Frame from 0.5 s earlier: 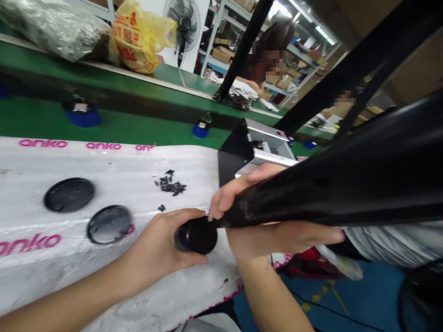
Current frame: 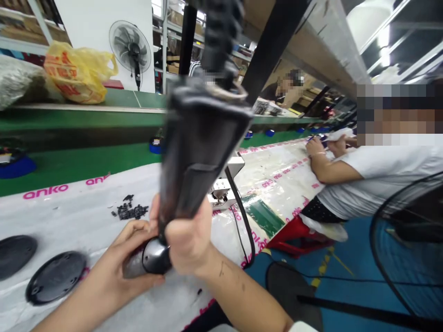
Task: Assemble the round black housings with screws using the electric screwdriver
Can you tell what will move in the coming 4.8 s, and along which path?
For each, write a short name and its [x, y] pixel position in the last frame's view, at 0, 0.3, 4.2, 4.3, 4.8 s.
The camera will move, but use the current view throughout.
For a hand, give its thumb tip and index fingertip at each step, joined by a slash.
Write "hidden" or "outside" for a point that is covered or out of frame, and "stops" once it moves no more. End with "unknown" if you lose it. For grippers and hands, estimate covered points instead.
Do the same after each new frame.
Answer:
black electric screwdriver: [196, 152] [310, 121] [238, 201] stops
round black and blue housing: [152, 257] [160, 248] hidden hidden hidden
round black and blue housing: hidden hidden [80, 195] [145, 246] [160, 258]
round green circuit board: hidden hidden [97, 162] [161, 209] [146, 222]
left hand: [163, 270]/[165, 232] [158, 266]/[155, 217] [86, 210]/[94, 174] [142, 263]/[156, 212] [109, 216]/[118, 214]
right hand: [184, 219]/[168, 182] [285, 152]/[257, 141] unknown

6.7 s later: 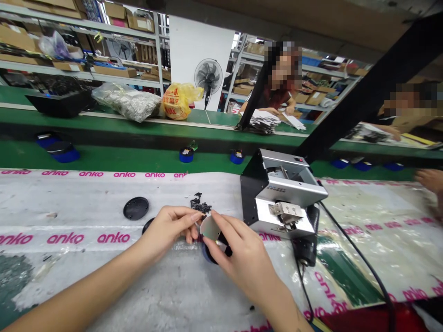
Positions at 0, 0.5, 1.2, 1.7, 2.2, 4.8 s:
round black cover: [136, 208] [136, 208] [136, 208] [136, 208] [136, 208] [210, 243]
round green circuit board: [210, 227] [229, 247] [228, 254] [226, 247] [217, 244] hidden
left hand: [203, 214]/[204, 221] [223, 269]/[228, 231] [221, 237]/[221, 230] [220, 236]/[222, 233] [214, 245]/[222, 229] [222, 238]/[222, 235]
right hand: [211, 239]/[208, 211] [228, 253]/[224, 233] [228, 262]/[230, 243] [226, 255]/[223, 232] [222, 254]/[214, 242] [208, 262]/[192, 228]

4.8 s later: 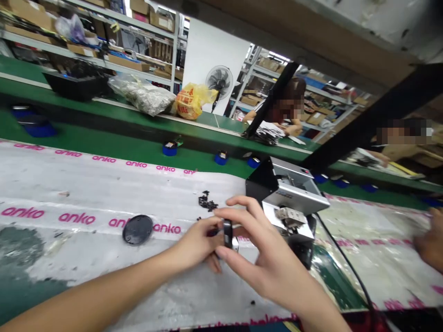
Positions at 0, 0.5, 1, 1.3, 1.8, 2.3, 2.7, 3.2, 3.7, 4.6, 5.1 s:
black electric screwdriver: [305, 242] [305, 242] [305, 242] [305, 242] [305, 242] [305, 242] [305, 242] [305, 242] [362, 245] [405, 231] [349, 235]
round black and blue housing: [220, 238] [222, 242] [222, 242] [222, 242] [220, 241] [218, 240] [214, 239] [229, 241] [257, 253] stops
round black cover: [228, 234] [249, 253] [248, 249] [245, 247] [224, 241] [221, 238] [219, 239] [234, 241] [264, 252] [263, 251] [259, 251]
left hand: [232, 234]/[230, 231] [226, 234]/[221, 231] [226, 234]/[222, 231] [226, 233]/[222, 231] [216, 236]/[221, 228] [215, 233]/[221, 228] [216, 246]/[222, 229] [243, 244]/[234, 234] [275, 258]/[260, 246] [269, 259]/[261, 246] [267, 260]/[261, 247]
right hand: [225, 251]/[214, 218] [242, 267]/[244, 229] [239, 262]/[253, 232] [236, 264]/[246, 233] [225, 256]/[221, 225] [224, 252]/[217, 224] [222, 251]/[218, 224] [320, 238]/[321, 236] [371, 233]/[337, 228] outside/[375, 209] [397, 254]/[328, 223]

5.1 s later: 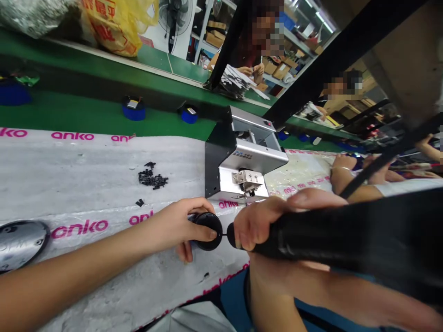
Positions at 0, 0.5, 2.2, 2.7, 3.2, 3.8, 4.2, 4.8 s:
black electric screwdriver: [336, 236] hidden [341, 213] [325, 218] [336, 232] [324, 203] [307, 191] [338, 169]
left hand: [219, 235]/[214, 219] [218, 234]/[215, 220] [214, 250]/[218, 211] [214, 246]/[217, 217] [210, 233]/[214, 233] [210, 275]/[220, 207] [212, 264]/[214, 220] [207, 259]/[218, 215]

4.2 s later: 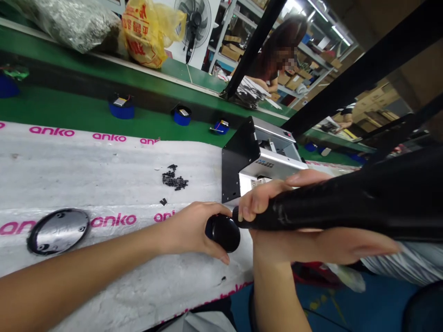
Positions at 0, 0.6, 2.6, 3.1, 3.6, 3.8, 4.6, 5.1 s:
black electric screwdriver: [336, 203] [359, 184] hidden hidden [271, 219] stops
round black and blue housing: [222, 233] [221, 234] [83, 75] hidden hidden hidden hidden hidden
round black cover: [224, 233] [223, 234] [84, 71] hidden hidden hidden hidden hidden
round green circuit board: hidden hidden hidden hidden [203, 211] [196, 211] [212, 223] [202, 224]
left hand: [234, 268]/[234, 225] [230, 262]/[239, 221] [122, 109]/[117, 96] [102, 92]/[94, 82] [203, 268]/[199, 213] [179, 187]/[179, 184] [187, 195]/[184, 197] [187, 207]/[186, 204]

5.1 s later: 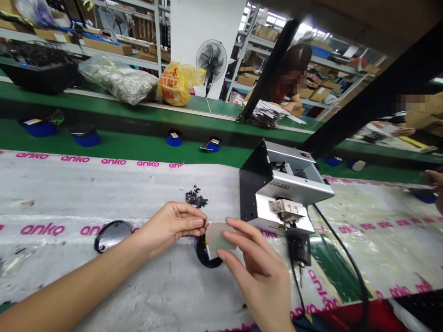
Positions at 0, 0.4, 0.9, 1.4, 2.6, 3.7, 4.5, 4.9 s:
round black and blue housing: [208, 252] [208, 252] [208, 252] [208, 252] [214, 239] [214, 242] [212, 246] [211, 246]
round green circuit board: [219, 239] [215, 234] [210, 236] [208, 238] [226, 250] [209, 238] [210, 236] [208, 233]
left hand: [207, 222]/[206, 219] [208, 217]/[205, 225] [205, 214]/[200, 228] [204, 214]/[200, 230] [216, 241]/[222, 245] [205, 243]/[217, 221] [209, 234]/[217, 222] [215, 237]/[221, 226]
right hand: [224, 246]/[222, 236] [219, 243]/[218, 234] [215, 246]/[214, 237] [212, 250]/[211, 242] [221, 259]/[225, 239] [213, 248]/[205, 239] [217, 247]/[208, 233] [216, 244]/[210, 234]

